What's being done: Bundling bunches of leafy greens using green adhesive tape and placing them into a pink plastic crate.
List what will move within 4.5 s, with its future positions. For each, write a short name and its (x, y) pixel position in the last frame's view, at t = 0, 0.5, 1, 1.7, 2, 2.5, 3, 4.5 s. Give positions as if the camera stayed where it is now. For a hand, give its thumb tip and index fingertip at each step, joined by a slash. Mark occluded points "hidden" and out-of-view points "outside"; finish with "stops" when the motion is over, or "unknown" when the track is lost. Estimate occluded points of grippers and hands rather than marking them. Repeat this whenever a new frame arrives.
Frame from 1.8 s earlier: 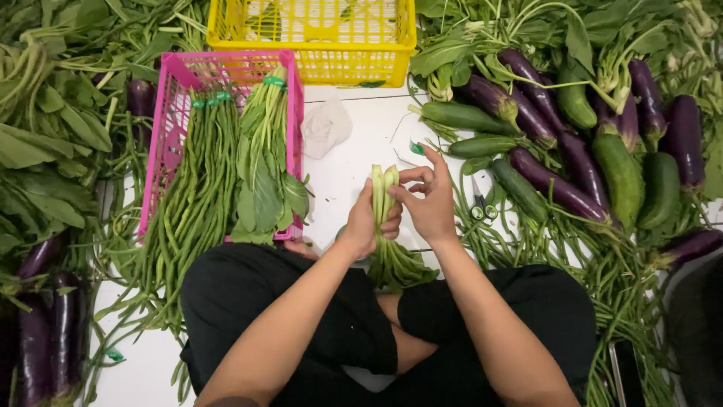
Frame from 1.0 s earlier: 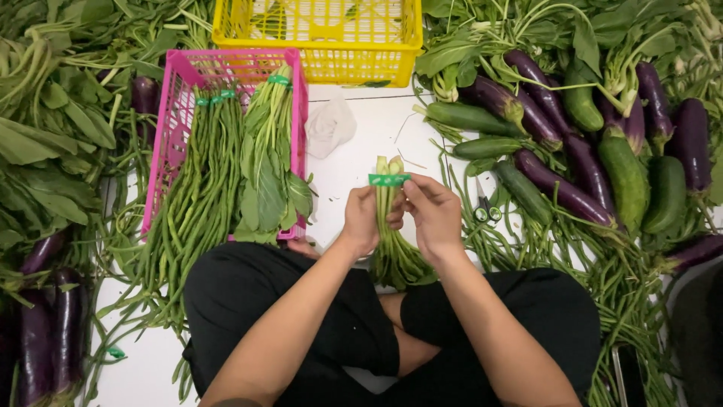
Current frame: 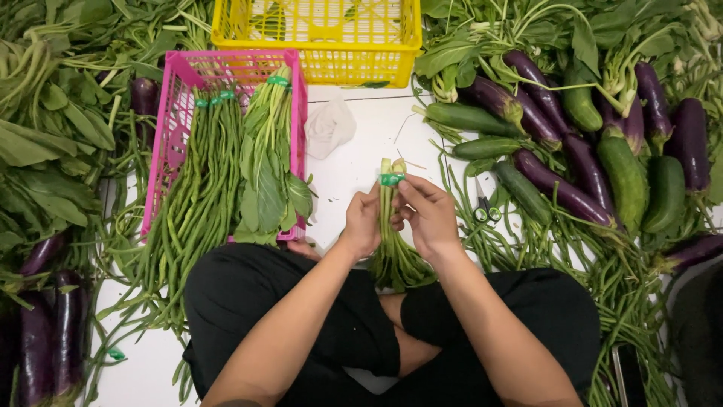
bunch of leafy greens: (393, 232) (390, 231) (391, 232) (390, 229) (393, 231) (397, 235) (385, 220) (386, 211)
strip of green tape: (392, 179) (388, 178) (387, 183) (384, 190) (385, 198) (394, 199) (364, 165) (368, 123)
left hand: (372, 193)/(395, 181) (368, 174)/(398, 187) (371, 175)/(390, 198) (372, 170)/(386, 204) (380, 182)/(399, 203) (386, 191)/(404, 202) (352, 166)/(378, 164) (344, 164)/(378, 169)
right hand: (402, 182)/(398, 176) (401, 185)/(401, 176) (404, 183)/(405, 177) (398, 186)/(400, 183) (397, 197)/(405, 186) (419, 176)/(411, 162) (376, 225)/(377, 237) (377, 182)/(373, 170)

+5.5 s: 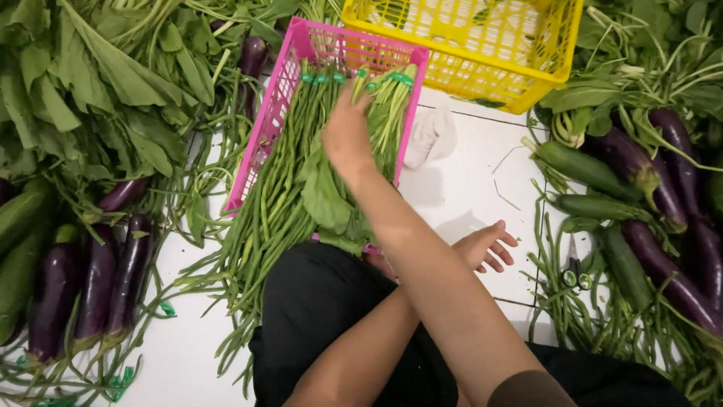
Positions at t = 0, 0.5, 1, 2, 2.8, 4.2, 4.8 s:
left hand: (500, 222)/(513, 244) (500, 224)/(509, 247) (505, 238)/(509, 238) (499, 250)/(498, 248) (502, 252)/(501, 251) (506, 256)/(507, 256) (505, 257)/(503, 257)
right hand: (332, 126)/(351, 84) (298, 139)/(320, 159) (391, 180)/(395, 163) (504, 281)/(499, 271) (505, 278)/(500, 269) (582, 139)/(609, 132) (662, 122)/(683, 113)

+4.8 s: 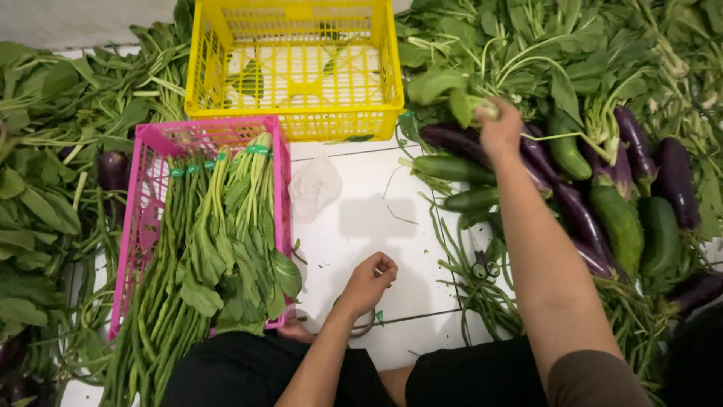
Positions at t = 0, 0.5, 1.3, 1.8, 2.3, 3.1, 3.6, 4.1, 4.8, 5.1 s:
small bunch of leafy stalks: hidden hidden hidden hidden hidden hidden hidden (497, 103) (563, 86) (599, 106)
long slender purple eggplant: (538, 147) (508, 123) (526, 168) (509, 231) stops
dark purple eggplant: (524, 167) (524, 167) (524, 167) (498, 117) (497, 164) (497, 175) stops
right hand: (476, 110)/(488, 99) (498, 110)/(512, 110) (501, 124)/(519, 165) (501, 140)/(517, 107) (505, 183)/(504, 161) (485, 123)/(507, 111) (489, 113)/(503, 88) (500, 99)/(512, 91) (668, 29)/(658, 14) (620, 50)/(595, 44)

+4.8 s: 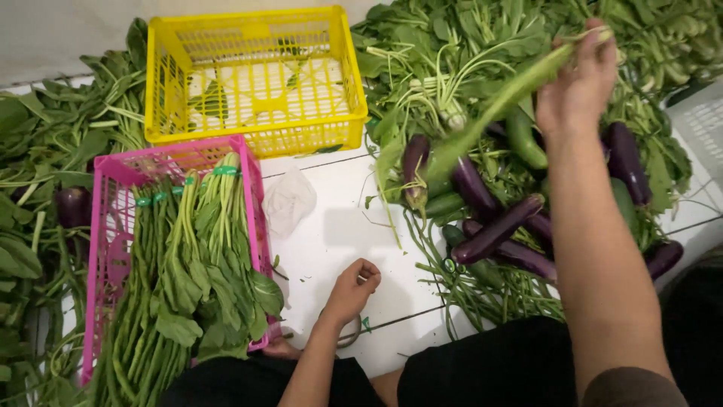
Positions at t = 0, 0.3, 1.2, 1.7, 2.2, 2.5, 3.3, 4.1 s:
small bunch of leafy stalks: (514, 93) (547, 111) (346, 287) (354, 287) (360, 286) (362, 283) (360, 278) (362, 284)
purple eggplant with green stem: (415, 167) (415, 167) (415, 167) (409, 167) (467, 124) (488, 162) (492, 177) (492, 177)
left hand: (376, 279)/(377, 278) (376, 274)/(378, 273) (304, 252)/(334, 248) (322, 251)/(343, 251) (329, 248)/(351, 249) (334, 245)/(356, 248) (340, 243)/(363, 246) (339, 247)/(362, 251)
right hand: (601, 36)/(591, 22) (559, 58)/(536, 53) (374, 297)/(372, 287) (389, 182)/(428, 168) (461, 163)/(483, 126) (489, 181)/(508, 150) (449, 90)/(456, 85) (411, 115)/(411, 94)

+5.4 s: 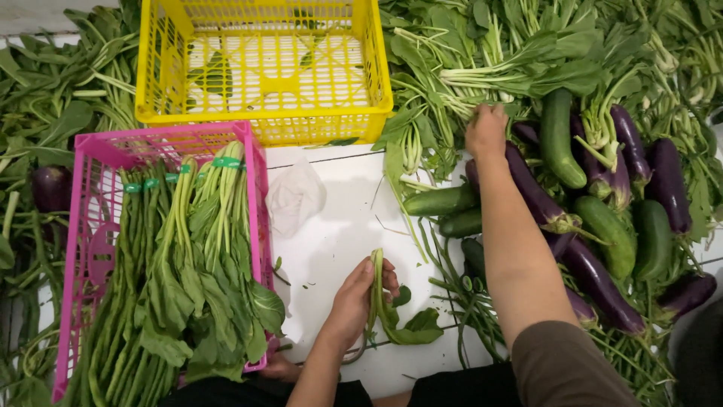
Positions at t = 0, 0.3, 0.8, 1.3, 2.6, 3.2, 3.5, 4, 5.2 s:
small bunch of leafy stalks: (386, 305) (387, 305) (387, 306) (383, 305) (374, 315) (375, 304) (377, 309) (382, 300) (386, 309)
left hand: (368, 260)/(392, 268) (368, 259)/(393, 268) (369, 260)/(394, 269) (362, 257)/(391, 266) (357, 271)/(383, 258) (359, 265)/(377, 258) (363, 261)/(381, 265) (369, 255)/(387, 261) (376, 279)/(394, 261)
right hand: (478, 123)/(476, 112) (488, 117)/(493, 100) (500, 122)/(519, 108) (443, 153)/(445, 140) (398, 255)/(382, 257) (385, 237)/(385, 234) (469, 146)/(468, 143) (469, 152)/(479, 147) (556, 160)/(554, 143)

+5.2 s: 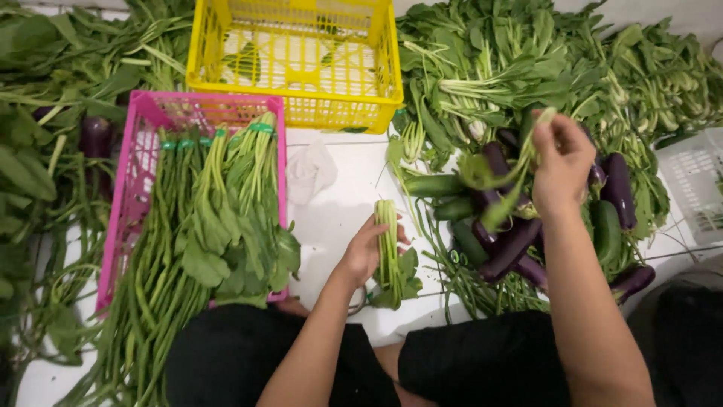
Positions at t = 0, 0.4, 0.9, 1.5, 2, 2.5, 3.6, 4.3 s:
small bunch of leafy stalks: (391, 254) (392, 256) (393, 269) (400, 273) (399, 275) (397, 276) (380, 255) (389, 256)
left hand: (385, 227)/(399, 215) (394, 229)/(394, 208) (393, 231)/(399, 213) (394, 231)/(403, 214) (398, 238)/(401, 216) (383, 235)/(394, 214) (359, 221)/(364, 202) (368, 220)/(372, 201)
right hand: (536, 126)/(535, 113) (411, 219)/(409, 211) (392, 221)/(394, 211) (403, 218)/(404, 215) (397, 225)/(399, 222) (404, 230)/(398, 220) (397, 245)/(397, 242) (403, 240)/(401, 233)

